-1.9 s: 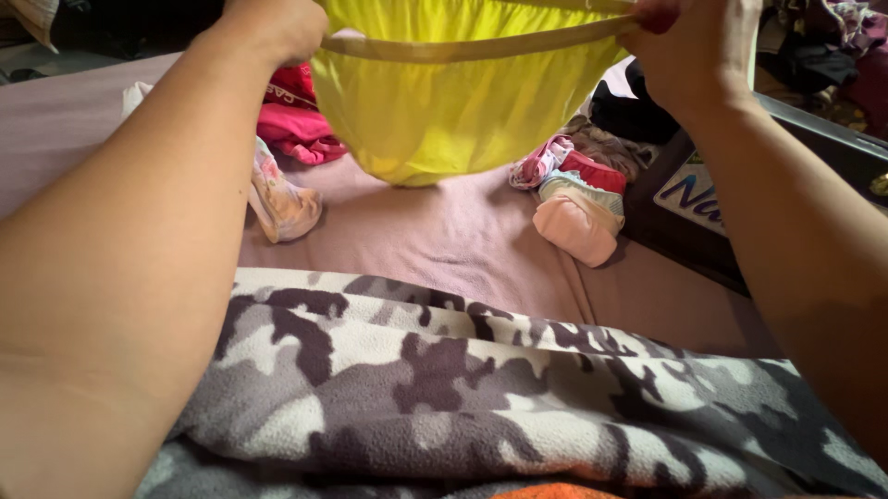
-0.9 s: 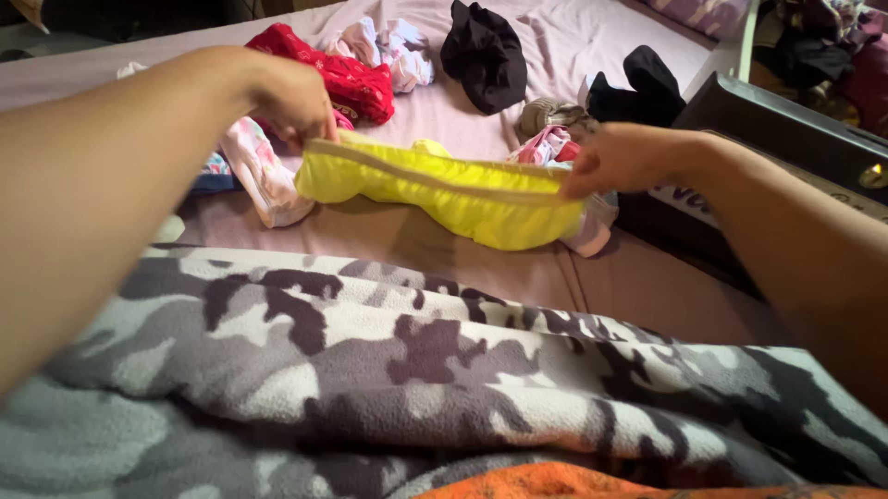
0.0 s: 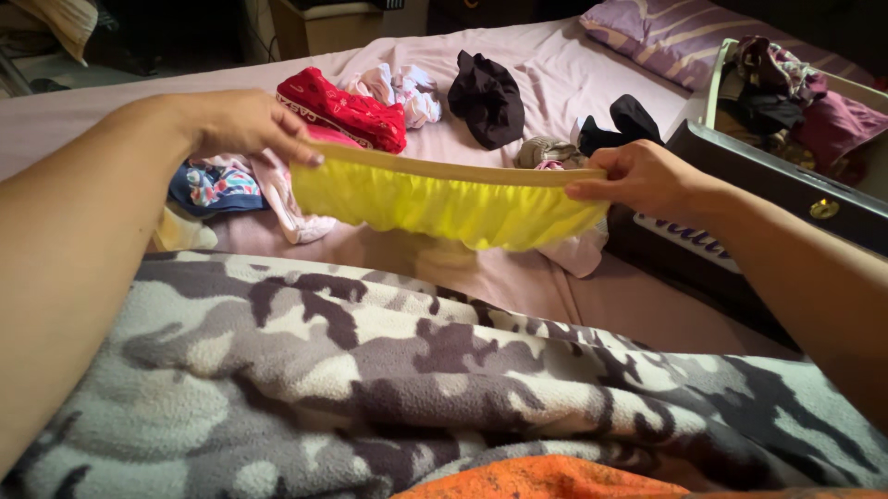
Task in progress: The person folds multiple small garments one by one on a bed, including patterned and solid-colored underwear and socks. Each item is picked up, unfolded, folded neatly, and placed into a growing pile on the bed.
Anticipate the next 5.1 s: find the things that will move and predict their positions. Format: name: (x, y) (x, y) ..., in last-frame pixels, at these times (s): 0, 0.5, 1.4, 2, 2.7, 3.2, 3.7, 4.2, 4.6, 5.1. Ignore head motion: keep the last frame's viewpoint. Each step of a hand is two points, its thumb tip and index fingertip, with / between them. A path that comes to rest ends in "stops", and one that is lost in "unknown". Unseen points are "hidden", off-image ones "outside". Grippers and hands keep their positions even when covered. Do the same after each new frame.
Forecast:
yellow underwear: (447, 200) (458, 64) (416, 224) (424, 222) (431, 235) (408, 239) (427, 239) (434, 255) stops
right hand: (579, 194)/(586, 198) (621, 76)/(625, 73) (498, 234)/(500, 181) (512, 265)/(490, 252) (529, 193)/(523, 202) (444, 205)/(434, 203) (437, 262)/(421, 252) (450, 264)/(440, 225) (450, 259)/(441, 236) (472, 287)/(471, 273)

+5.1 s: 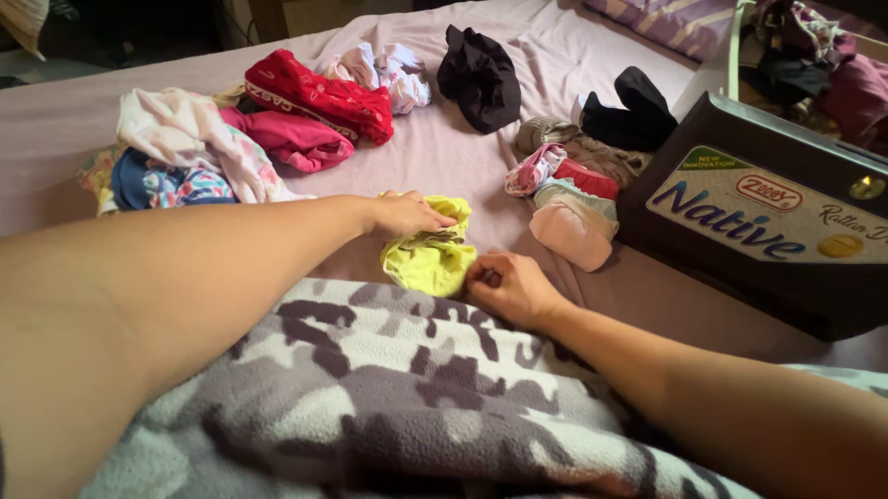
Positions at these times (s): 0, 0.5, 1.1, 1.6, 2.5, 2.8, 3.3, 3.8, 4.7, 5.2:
yellow underwear: (429, 249) (421, 244) (428, 238) (424, 238) (425, 227) (429, 230) (435, 224) (437, 218) (458, 223) (468, 221)
left hand: (435, 232)/(452, 232) (452, 222)/(452, 225) (441, 226)/(452, 234) (409, 236)/(451, 225) (404, 239)/(405, 233) (415, 228)/(419, 218) (412, 257)/(424, 236) (423, 237)/(425, 228) (442, 237)/(437, 215) (458, 236)/(448, 223)
right hand: (475, 287)/(473, 271) (434, 295)/(428, 261) (436, 256)/(438, 247) (445, 290)/(421, 263) (428, 238)/(429, 232) (433, 245)/(440, 229) (443, 264)/(446, 223) (442, 254)/(439, 228) (458, 214)/(479, 219) (472, 232)/(466, 238)

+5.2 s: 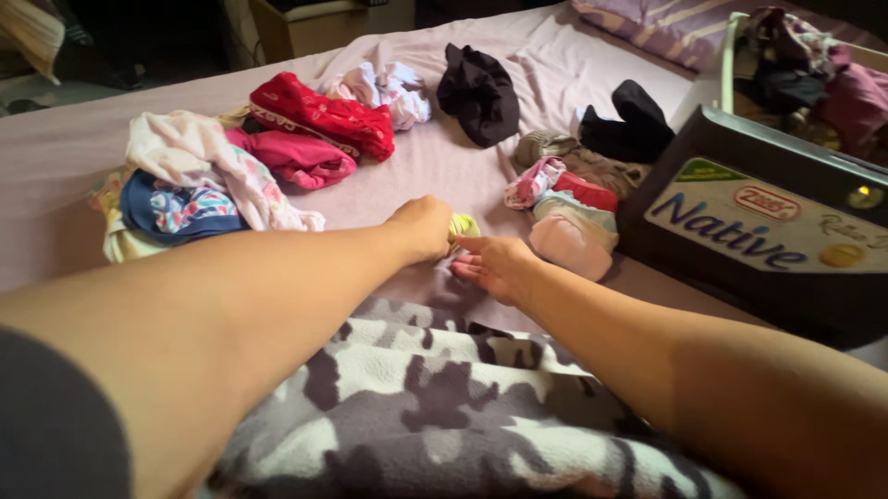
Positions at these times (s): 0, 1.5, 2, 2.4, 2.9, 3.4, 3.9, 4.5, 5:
yellow underwear: (462, 230) (539, 234) (506, 193) (518, 191) (510, 168) (503, 195) (541, 168) (566, 161) (564, 170)
left hand: (452, 245)/(442, 233) (554, 170)/(529, 189) (501, 134)/(487, 175) (493, 123)/(513, 151) (518, 127)/(510, 166) (483, 145)/(488, 175) (512, 179)/(507, 187) (505, 186)/(500, 188) (473, 204)/(467, 198)
right hand: (467, 241)/(460, 247) (559, 170)/(541, 190) (531, 155)/(516, 175) (542, 149)/(526, 178) (509, 162)/(507, 186) (503, 171)/(502, 196) (554, 176)/(572, 167) (568, 162)/(604, 147) (479, 218)/(489, 178)

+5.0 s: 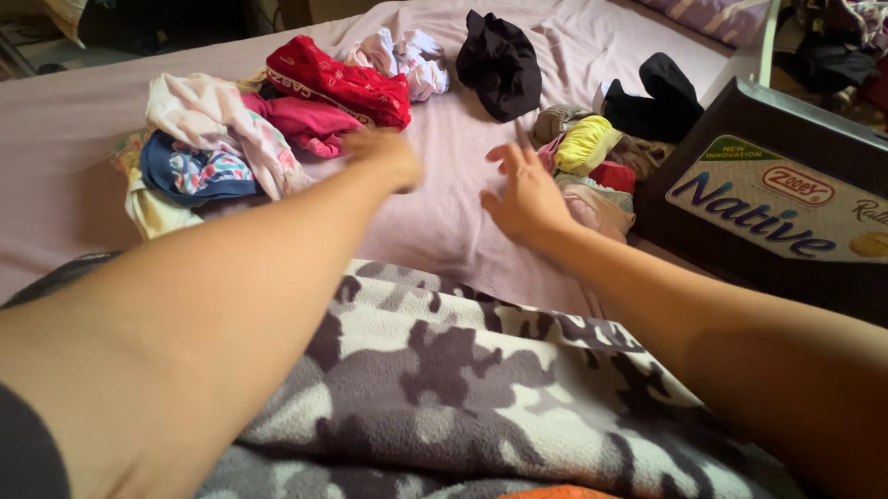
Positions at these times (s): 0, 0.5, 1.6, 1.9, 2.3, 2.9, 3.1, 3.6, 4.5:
pale pink floral underwear: (229, 125) (301, 153) (447, 133) (451, 142) (442, 143) (414, 36) (403, 87) (409, 201) (402, 186)
left hand: (478, 182)/(473, 177) (488, 161)/(486, 161) (325, 136)/(292, 96) (325, 126)/(314, 113) (292, 89)/(297, 85) (269, 53)/(259, 39) (265, 126)/(262, 110) (277, 188)/(279, 187) (299, 184)/(306, 183)
right hand: (484, 196)/(495, 156) (456, 203)/(458, 172) (590, 61)/(587, 52) (612, 42)/(615, 37) (609, 90)/(603, 78) (556, 64)/(568, 52) (565, 113)/(569, 100) (542, 191)/(544, 182) (509, 187)/(510, 188)

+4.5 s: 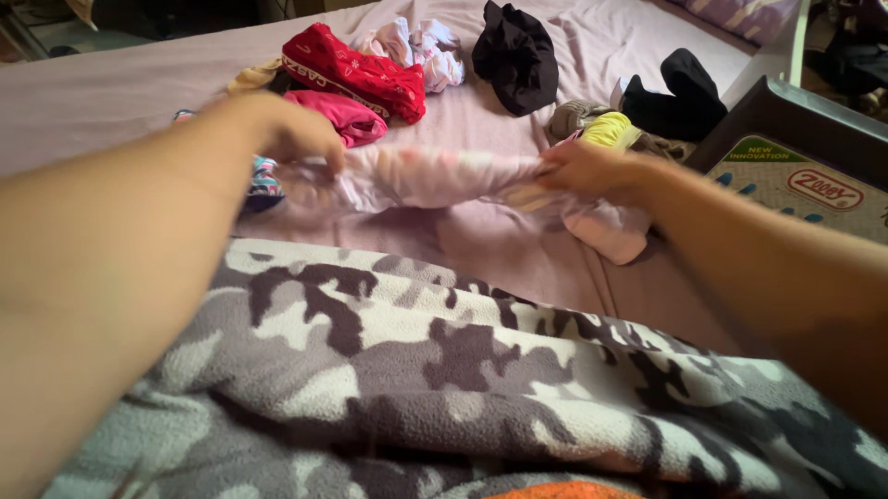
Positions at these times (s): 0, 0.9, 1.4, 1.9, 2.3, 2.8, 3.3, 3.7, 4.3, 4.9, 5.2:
pale pink floral underwear: (437, 177) (417, 203) (440, 203) (460, 218) (472, 211) (476, 217) (470, 217) (469, 211) (478, 208) (477, 203) (478, 200)
left hand: (332, 173)/(338, 173) (336, 176)/(334, 181) (431, 153)/(434, 157) (447, 202)/(481, 196) (454, 187)/(471, 168) (451, 210)/(478, 203) (460, 207)/(474, 200) (459, 208)/(473, 199) (463, 215)/(478, 203) stops
right hand: (538, 184)/(539, 185) (463, 162)/(456, 168) (446, 206)/(437, 208) (489, 187)/(504, 183) (513, 191)/(530, 175) (531, 228)/(516, 205) (492, 244)/(498, 214) (465, 265)/(461, 243) (478, 242)/(476, 228) (483, 251)/(471, 228) (480, 222)/(478, 213)

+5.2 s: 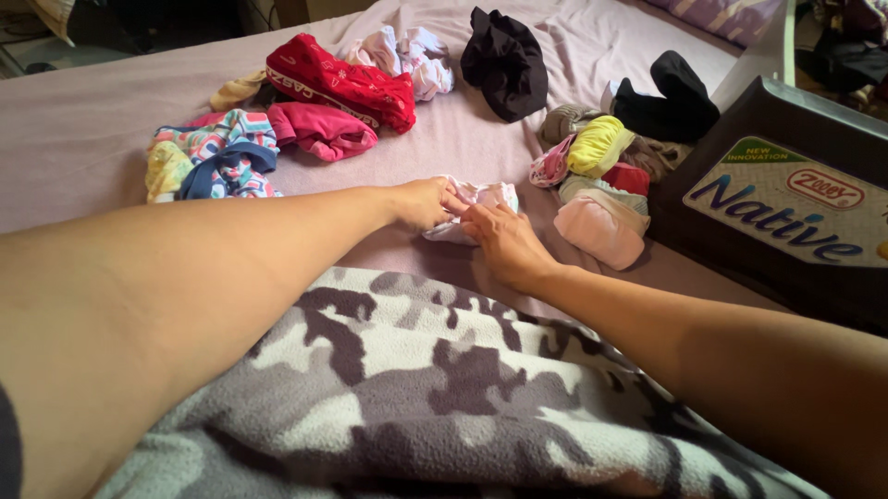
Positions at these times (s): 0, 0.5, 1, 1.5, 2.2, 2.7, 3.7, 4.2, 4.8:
pale pink floral underwear: (469, 209) (467, 208) (469, 211) (477, 215) (478, 212) (476, 222) (513, 210) (497, 211) (530, 182)
left hand: (450, 225)/(468, 216) (448, 217)/(468, 215) (434, 232)/(456, 213) (452, 220)/(454, 212) (458, 247)/(467, 216) (472, 231)/(467, 212) (499, 225)/(496, 217) (481, 215)/(465, 206) (530, 158)/(548, 173)
right hand: (472, 232)/(469, 222) (469, 220)/(469, 212) (470, 219)/(474, 213) (475, 232)/(490, 217) (495, 243)/(488, 224) (488, 213)/(494, 212) (506, 231)/(497, 229) (520, 220)/(505, 216) (547, 152)/(527, 155)

